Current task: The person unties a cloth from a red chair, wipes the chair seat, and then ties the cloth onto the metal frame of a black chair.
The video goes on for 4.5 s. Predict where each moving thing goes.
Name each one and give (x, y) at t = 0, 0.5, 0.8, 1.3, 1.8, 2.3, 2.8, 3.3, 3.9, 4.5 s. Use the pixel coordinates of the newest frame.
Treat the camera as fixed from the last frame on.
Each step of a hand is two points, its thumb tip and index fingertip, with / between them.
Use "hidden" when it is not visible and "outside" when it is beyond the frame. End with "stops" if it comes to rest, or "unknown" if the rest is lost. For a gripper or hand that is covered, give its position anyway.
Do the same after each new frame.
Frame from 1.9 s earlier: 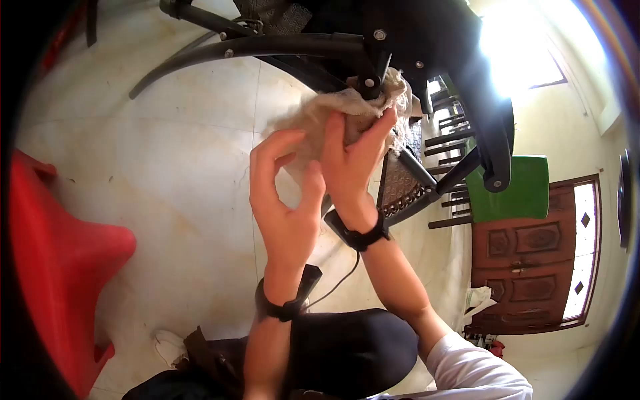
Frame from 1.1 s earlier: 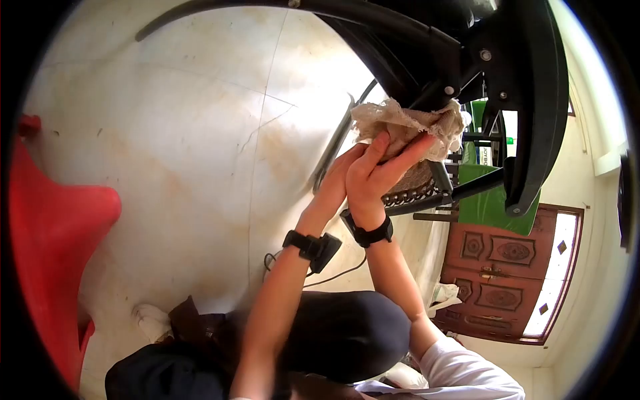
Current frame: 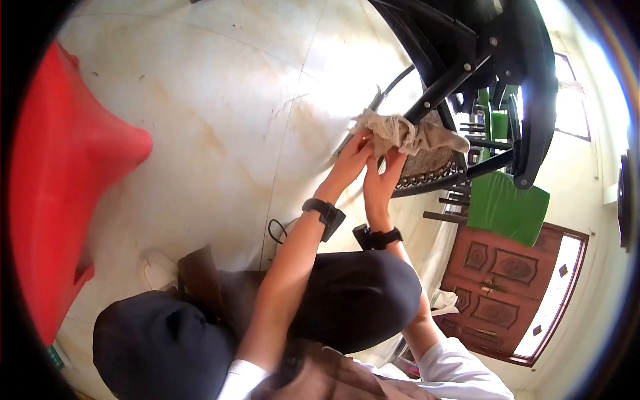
frayed beige cloth: (403, 134) (426, 110) (421, 114) (389, 140) (347, 158) (343, 152) (345, 160) (356, 196) (353, 251) (425, 194)
left hand: (371, 140)/(377, 130) (417, 132)/(416, 107) (409, 136)/(408, 115) (377, 157)/(377, 147) (340, 173)/(340, 167) (336, 170)/(333, 153) (330, 172)/(329, 155) (353, 211)/(345, 207) (365, 228)/(355, 233) (392, 171)/(373, 190)
right hand: (372, 149)/(393, 136) (410, 111)/(427, 104) (402, 115)/(422, 108) (376, 143)/(388, 136) (340, 160)/(349, 149) (333, 155)/(344, 146) (337, 161)/(349, 150) (349, 211)/(346, 208) (381, 283)/(379, 282) (442, 192)/(440, 185)

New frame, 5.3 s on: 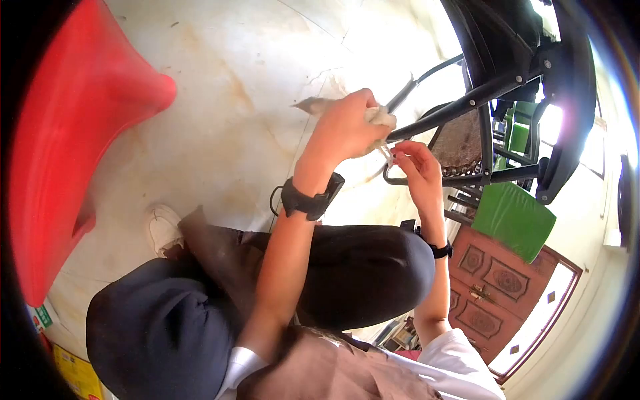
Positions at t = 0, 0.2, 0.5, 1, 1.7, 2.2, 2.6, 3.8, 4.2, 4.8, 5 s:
frayed beige cloth: (372, 120) (394, 114) (307, 130) (320, 47) (194, 76) (204, 87) (223, 87) (502, 105) (514, 125) (436, 86) (436, 70)
left hand: (392, 128)/(370, 110) (406, 122)/(394, 108) (430, 152)/(438, 135) (329, 17)/(318, 6) (243, 39)/(223, 22) (352, 108)/(353, 86) (326, 98)/(318, 103) unknown
right hand: (398, 153)/(397, 143) (402, 148)/(402, 141) (400, 158)/(400, 129) (436, 122)/(431, 114) (558, 120)/(552, 99) (586, 149)/(585, 106) (539, 172)/(536, 152) (458, 117)/(448, 123) (480, 88)/(475, 104) (489, 59)/(480, 41) (476, 45)/(469, 29)

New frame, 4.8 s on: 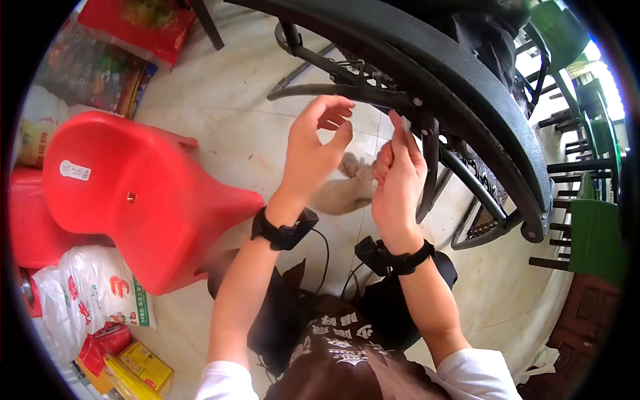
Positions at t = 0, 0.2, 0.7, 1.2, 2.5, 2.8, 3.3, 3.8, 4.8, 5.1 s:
frayed beige cloth: (346, 190) (356, 172) (344, 171) (345, 144) (346, 200) (350, 182) (368, 200) (379, 107) (355, 105) (373, 188)
left hand: (349, 124)/(350, 99) (350, 117)/(355, 101) (331, 91)/(332, 74) (385, 80)/(381, 77) (359, 117)/(356, 129) (347, 112)/(342, 115) (389, 125)/(391, 122) (360, 113)/(359, 114) (360, 123)/(358, 128) (380, 120)/(377, 122)
right hand: (398, 130)/(388, 117) (389, 122)/(381, 110) (387, 109)/(396, 86) (377, 99)/(371, 110) (378, 146)/(367, 130) (374, 147)/(363, 133) (405, 143)/(391, 145) (375, 128)/(364, 132) (372, 125)/(362, 133) (400, 144)/(390, 151)

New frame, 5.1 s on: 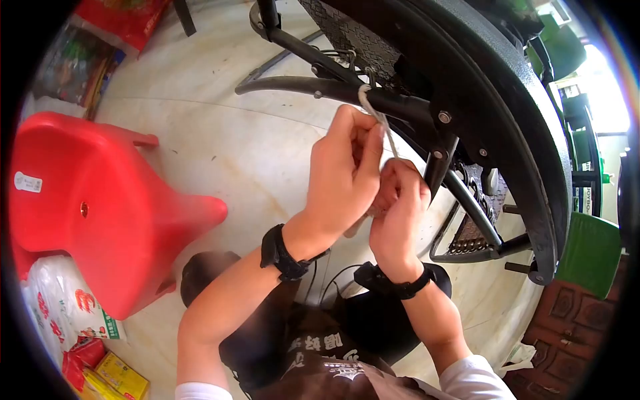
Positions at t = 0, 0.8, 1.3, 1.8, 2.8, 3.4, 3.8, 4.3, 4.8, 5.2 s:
frayed beige cloth: (362, 218) (318, 234) (297, 195) (265, 248) (287, 191) (282, 138) (282, 127) (284, 141) (287, 178) (311, 218)
left hand: (379, 131)/(373, 133) (354, 125)/(352, 124) (300, 121)/(292, 121) (271, 121)/(271, 129) (295, 132)/(294, 125) (266, 82)/(262, 74) (274, 76)/(273, 61) (261, 69)/(260, 67) (277, 98)/(273, 107) (328, 112)/(326, 124)
right hand: (397, 161)/(385, 170) (356, 145)/(338, 145) (314, 132)/(298, 143) (281, 179)/(263, 186) (299, 126)/(286, 132) (300, 77)/(296, 66) (289, 83)/(276, 66) (291, 93)/(284, 82) (295, 111)/(284, 135) (332, 127)/(312, 148)

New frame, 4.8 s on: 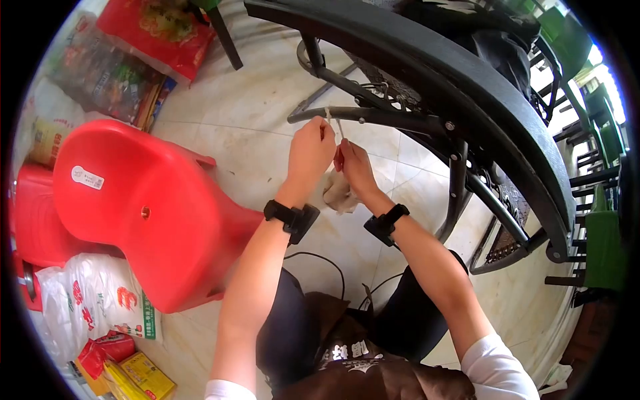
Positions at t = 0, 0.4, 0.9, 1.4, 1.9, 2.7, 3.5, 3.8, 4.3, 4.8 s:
frayed beige cloth: (339, 191) (360, 219) (354, 225) (371, 194) (330, 182) (303, 156) (325, 156) (324, 176) (315, 158) (320, 169)
left hand: (329, 125)/(326, 132) (370, 133)/(369, 143) (360, 148)/(358, 150) (356, 133)/(355, 137) (354, 135)/(353, 140) (319, 140)/(320, 142) (309, 147)/(310, 150) (300, 129)/(302, 135) (300, 154)/(302, 158) (299, 156)/(300, 160)
right hand: (343, 135)/(335, 156) (374, 145)/(359, 162) (367, 153)/(353, 164) (360, 152)/(362, 148) (361, 135)/(362, 141) (333, 136)/(333, 141) (327, 132)/(325, 140) (327, 157)/(326, 164) (317, 134)/(315, 144) (316, 135)/(315, 143)

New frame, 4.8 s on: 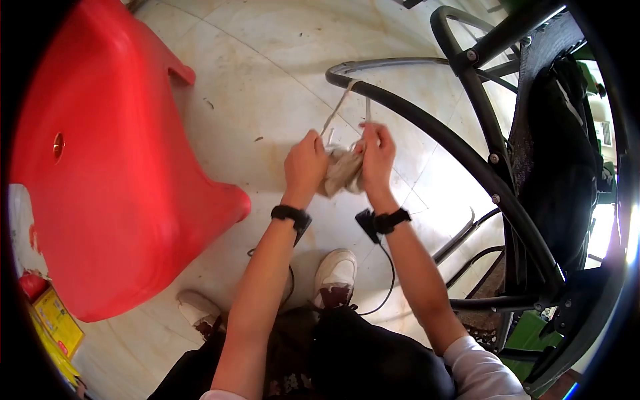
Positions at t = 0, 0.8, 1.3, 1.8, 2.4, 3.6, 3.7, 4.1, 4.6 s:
frayed beige cloth: (343, 168) (339, 166) (322, 206) (318, 167) (329, 151) (373, 251) (382, 246) (399, 222) (413, 231)
left hand: (321, 134)/(319, 139) (312, 139)/(309, 144) (327, 91)/(326, 93) (299, 125)/(297, 128) (288, 134)/(285, 135) (403, 155)/(396, 161) (407, 164)/(402, 170) (385, 208)/(382, 211) (397, 218)/(394, 222)
right hand: (366, 125)/(356, 131) (363, 117)/(354, 124) (346, 170)/(340, 174) (343, 124)/(337, 130) (351, 108)/(344, 111) (407, 227)/(401, 219) (414, 226)/(407, 219) (428, 200)/(418, 197) (440, 217)/(432, 210)

